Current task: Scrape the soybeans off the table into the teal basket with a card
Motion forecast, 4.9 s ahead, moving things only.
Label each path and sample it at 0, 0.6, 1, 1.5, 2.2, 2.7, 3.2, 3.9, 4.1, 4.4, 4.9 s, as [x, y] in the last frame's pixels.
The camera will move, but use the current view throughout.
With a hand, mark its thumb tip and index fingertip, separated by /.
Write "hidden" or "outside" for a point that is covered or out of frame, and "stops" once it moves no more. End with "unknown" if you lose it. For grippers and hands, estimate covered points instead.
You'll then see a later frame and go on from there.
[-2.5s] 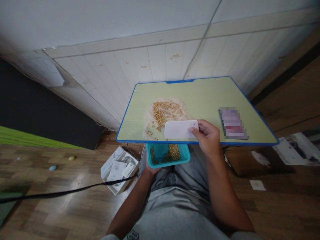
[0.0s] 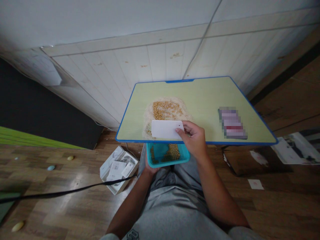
white card: [167, 129] [162, 129] [171, 125] [186, 116] [176, 117] [175, 122] [175, 124] [179, 126] [175, 128] [172, 130] [171, 132]
right hand: [172, 127]/[173, 126] [165, 130]/[167, 128] [175, 126]/[177, 125] [191, 119]/[193, 117] [183, 119]/[183, 117] [182, 121]/[182, 120] [182, 123]/[182, 122] [186, 126]/[186, 125] [182, 129]/[181, 127] [179, 129]/[179, 128] [176, 130]/[177, 129]

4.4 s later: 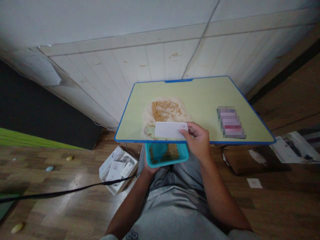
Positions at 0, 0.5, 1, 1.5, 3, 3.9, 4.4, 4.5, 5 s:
white card: [171, 130] [170, 132] [168, 131] [175, 124] [167, 110] [180, 104] [170, 110] [169, 111] [170, 101]
pile of soybeans: [162, 111] [162, 111] [162, 111] [160, 111] [159, 117] [161, 113] [159, 116] [159, 116] [161, 114]
right hand: [178, 129]/[178, 128] [175, 129]/[176, 129] [175, 129]/[175, 129] [182, 125]/[181, 124] [173, 113]/[174, 113] [184, 108]/[185, 108] [175, 114]/[176, 114] [174, 114]/[176, 114] [175, 103]/[177, 104]

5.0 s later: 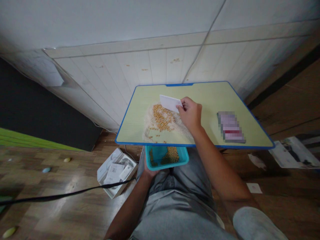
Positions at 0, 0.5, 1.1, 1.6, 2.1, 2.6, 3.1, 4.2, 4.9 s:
white card: [171, 104] [169, 109] [174, 112] [175, 117] [180, 122] [182, 128] [181, 132] [179, 136] [174, 134]
right hand: [176, 107]/[178, 107] [173, 111]/[176, 111] [179, 113]/[182, 115] [182, 119]/[184, 120] [188, 122]/[190, 124] [189, 129]/[190, 131] [188, 132]/[191, 135] [185, 135]/[190, 137] [181, 134]/[182, 136]

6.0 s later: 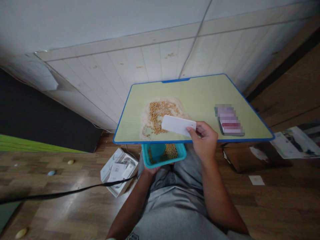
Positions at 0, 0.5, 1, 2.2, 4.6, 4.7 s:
white card: [178, 125] [179, 126] [176, 127] [173, 132] stops
right hand: [186, 127]/[188, 128] [186, 127]/[187, 128] [184, 128]/[185, 129] [180, 130]/[183, 133] stops

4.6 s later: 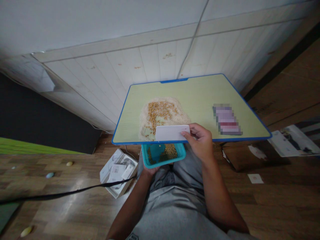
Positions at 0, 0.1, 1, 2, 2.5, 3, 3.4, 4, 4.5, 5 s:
white card: [173, 133] [172, 133] [167, 135] [184, 123] [178, 124] [162, 126] [164, 126] [163, 129] [166, 131] [168, 134]
pile of soybeans: [158, 112] [158, 112] [158, 112] [155, 116] [153, 116] [154, 113] stops
right hand: [179, 131]/[181, 133] [179, 131]/[181, 133] [173, 133]/[176, 134] [190, 125]/[194, 125] [183, 125]/[187, 125] [169, 126]/[171, 128] [171, 126]/[171, 127] [170, 128]/[171, 129] [173, 130]/[174, 131] [175, 131]/[177, 132]

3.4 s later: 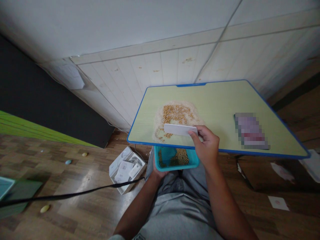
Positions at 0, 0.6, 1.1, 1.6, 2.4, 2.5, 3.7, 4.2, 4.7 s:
white card: [181, 130] [180, 133] [182, 135] [185, 138] [189, 134] [188, 135] [182, 137] [183, 136] [171, 134]
right hand: [189, 131]/[188, 132] [188, 132]/[187, 134] [191, 135]/[191, 136] [193, 136]/[195, 138] [197, 134]/[198, 135] [196, 135]/[197, 136] [189, 135]/[191, 137] [191, 134]/[192, 136] [177, 136]/[178, 136]

